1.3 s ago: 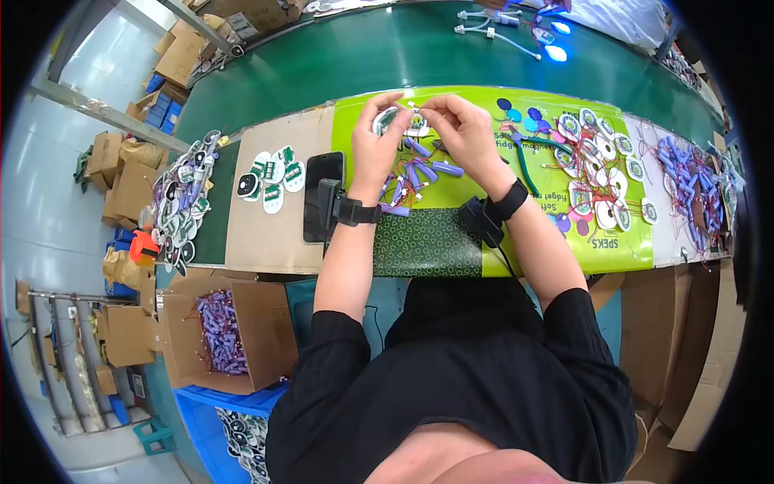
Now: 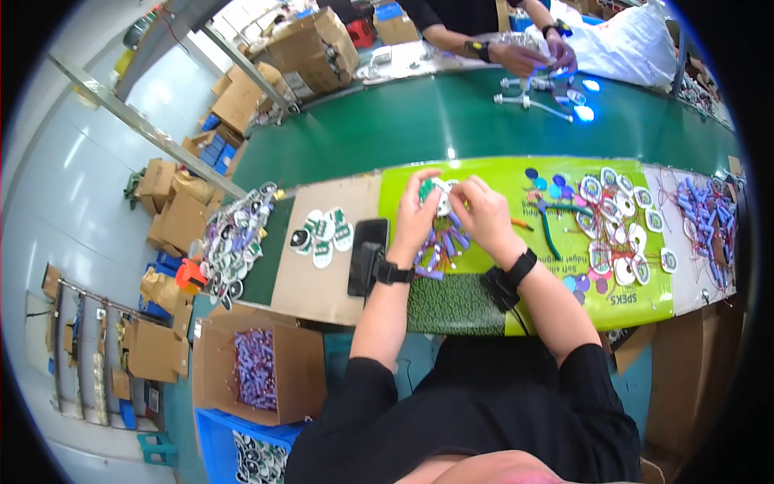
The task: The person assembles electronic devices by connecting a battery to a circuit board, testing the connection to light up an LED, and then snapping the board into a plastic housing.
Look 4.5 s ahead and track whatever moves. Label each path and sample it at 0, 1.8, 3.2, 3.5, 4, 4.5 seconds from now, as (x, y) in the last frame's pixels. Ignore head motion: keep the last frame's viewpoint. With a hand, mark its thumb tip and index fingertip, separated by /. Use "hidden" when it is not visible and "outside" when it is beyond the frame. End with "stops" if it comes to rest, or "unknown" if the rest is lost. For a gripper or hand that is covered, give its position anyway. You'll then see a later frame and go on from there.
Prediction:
white oval housing with green circuit board: (433, 195) (441, 188) (418, 176) (414, 174) (397, 164) (382, 108)
white LED module with wires: (444, 208) hidden (475, 173) (469, 180) (459, 179) (447, 178)
purple battery with wires: hidden hidden (489, 177) (489, 183) (436, 171) (409, 155)
left hand: (438, 192)/(438, 174) (443, 187)/(435, 190) (418, 177)/(415, 172) (415, 177)/(410, 171) (402, 173)/(392, 164) (433, 192)/(408, 169)
right hand: (454, 197)/(459, 195) (458, 195)/(457, 185) (486, 175)/(492, 180) (480, 186)/(491, 186) (423, 185)/(425, 162) (400, 102)/(400, 106)

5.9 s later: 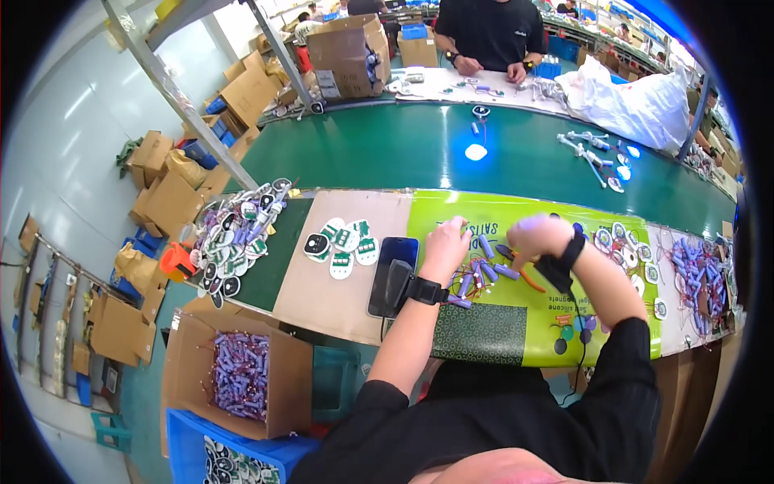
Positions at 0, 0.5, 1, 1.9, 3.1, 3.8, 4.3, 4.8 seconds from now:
purple battery with wires: (505, 271) (505, 271) (514, 264) (517, 249) (549, 232) (540, 240) (549, 232) (521, 272)
bunch of purple wired batteries: (474, 273) (474, 273) (474, 273) (474, 273) (490, 262) (460, 265) (478, 264) (458, 272)
left hand: (468, 232)/(462, 224) (462, 231)/(456, 226) (448, 225)/(439, 215) (402, 293)/(378, 273) (485, 245)/(477, 249) (435, 223)/(445, 239) (473, 240)/(465, 224) (494, 243)/(491, 241)
right hand: (516, 269)/(522, 247) (515, 251)/(522, 234) (505, 259)/(507, 253) (509, 247)/(508, 239) (533, 222)/(517, 217) (520, 236)/(521, 223) (526, 227)/(529, 213) (504, 250)/(511, 240)

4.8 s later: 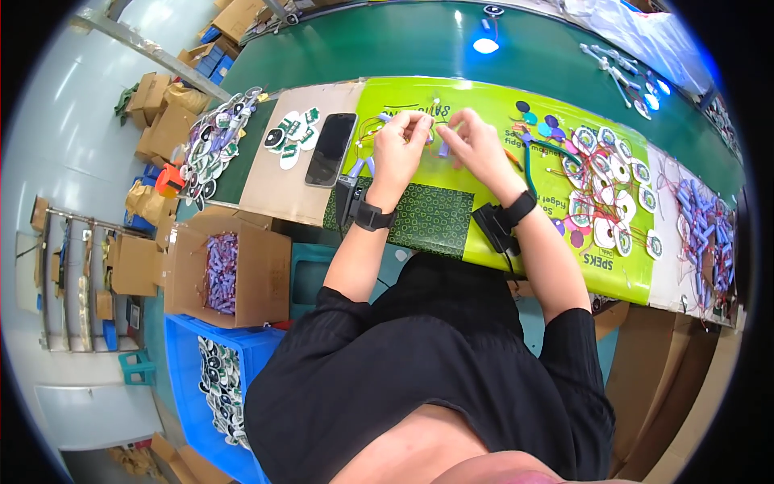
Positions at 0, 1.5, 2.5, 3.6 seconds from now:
left hand: (430, 122)/(429, 120) (349, 145)/(321, 130) (294, 131)/(270, 123) (521, 326)/(534, 313)
right hand: (445, 130)/(457, 121) (463, 118)/(456, 112) (454, 128)/(451, 126) (445, 138)/(446, 132)

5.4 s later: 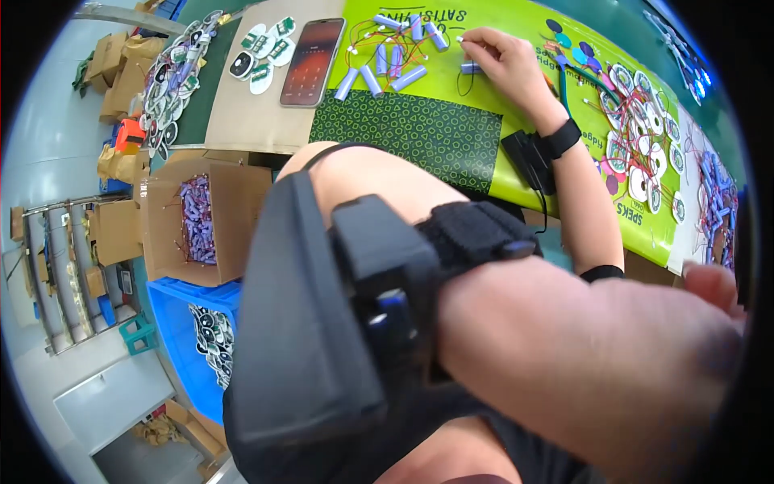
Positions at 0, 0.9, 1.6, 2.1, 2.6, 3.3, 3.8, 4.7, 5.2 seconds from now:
purple battery with wires: (472, 68) (473, 69) (477, 69) (485, 64) (487, 68) (487, 68) (485, 70) outside (518, 79)
white oval housing with green circuit board: (241, 65) (258, 38) (232, 23) outside (484, 1) outside (480, 4) (470, 0) outside
left hand: (631, 279)/(640, 265) (268, 39)/(250, 39) (241, 32)/(226, 31) (480, 4)/outside (482, 15)/(482, 13) (468, 4)/(473, 5) (478, 13)/(475, 12) (474, 8)/(473, 3) outside
right hand: (464, 45)/(461, 39) (473, 37)/(474, 35) (476, 30)/(477, 29) (493, 22)/(489, 20) (495, 24)/(496, 23) (497, 26)/(499, 24) (493, 29)/(495, 30) outside (504, 14)/(502, 12)

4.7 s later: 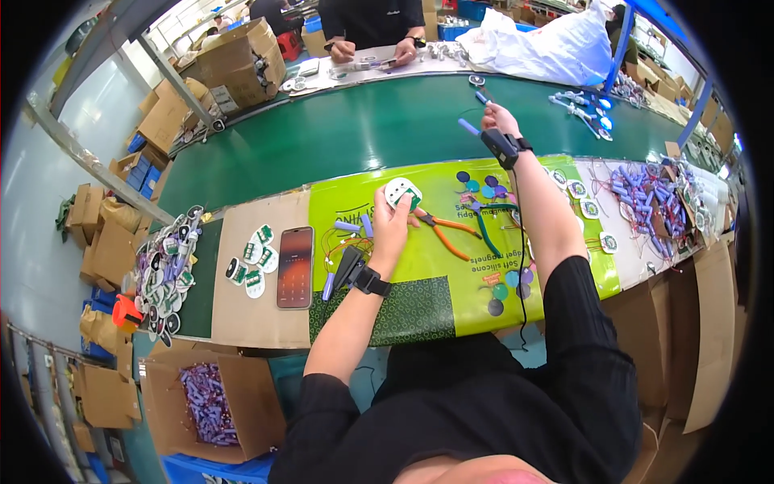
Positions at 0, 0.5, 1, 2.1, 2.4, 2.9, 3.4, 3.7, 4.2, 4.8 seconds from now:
purple battery with wires: (468, 127) (449, 240) (433, 231) (434, 245) (434, 244) (437, 236) (431, 240) (432, 240) (433, 236) hidden
left hand: (405, 193)/(403, 187) (399, 187)/(399, 185) (404, 196)/(408, 186) (403, 195)/(411, 193) (401, 194)/(398, 173) (403, 195)/(400, 179) (398, 189)/(404, 200) (399, 192)/(405, 203) (415, 203)/(408, 200) (403, 203)/(406, 196)
right hand: (485, 101)/(487, 105) (427, 193)/(425, 191) (423, 201)/(423, 199) (425, 199)/(428, 197) (425, 202)/(427, 200) (432, 193)/(433, 192) (421, 207)/(423, 206) (423, 205)/(425, 205) (426, 201)/(427, 200) (415, 207)/(420, 207)

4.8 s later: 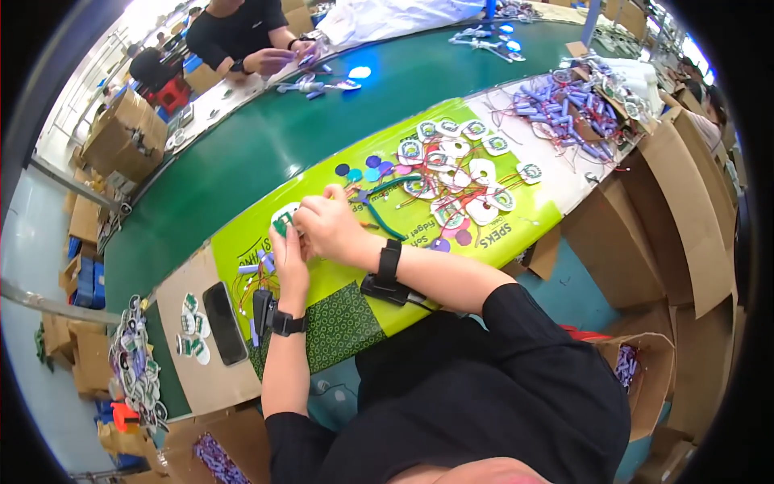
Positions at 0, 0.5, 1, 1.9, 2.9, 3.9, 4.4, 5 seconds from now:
left hand: (290, 224)/(292, 215) (290, 224)/(296, 215) (290, 220)/(295, 215) (261, 226)/(275, 218) (274, 214)/(290, 215) (285, 211)/(292, 204) (285, 215)/(293, 206) (304, 217)/(303, 215)
right hand: (299, 227)/(303, 225) (305, 225)/(306, 221) (304, 225)/(306, 222) (414, 147)/(415, 145) (439, 156)/(443, 150) unknown

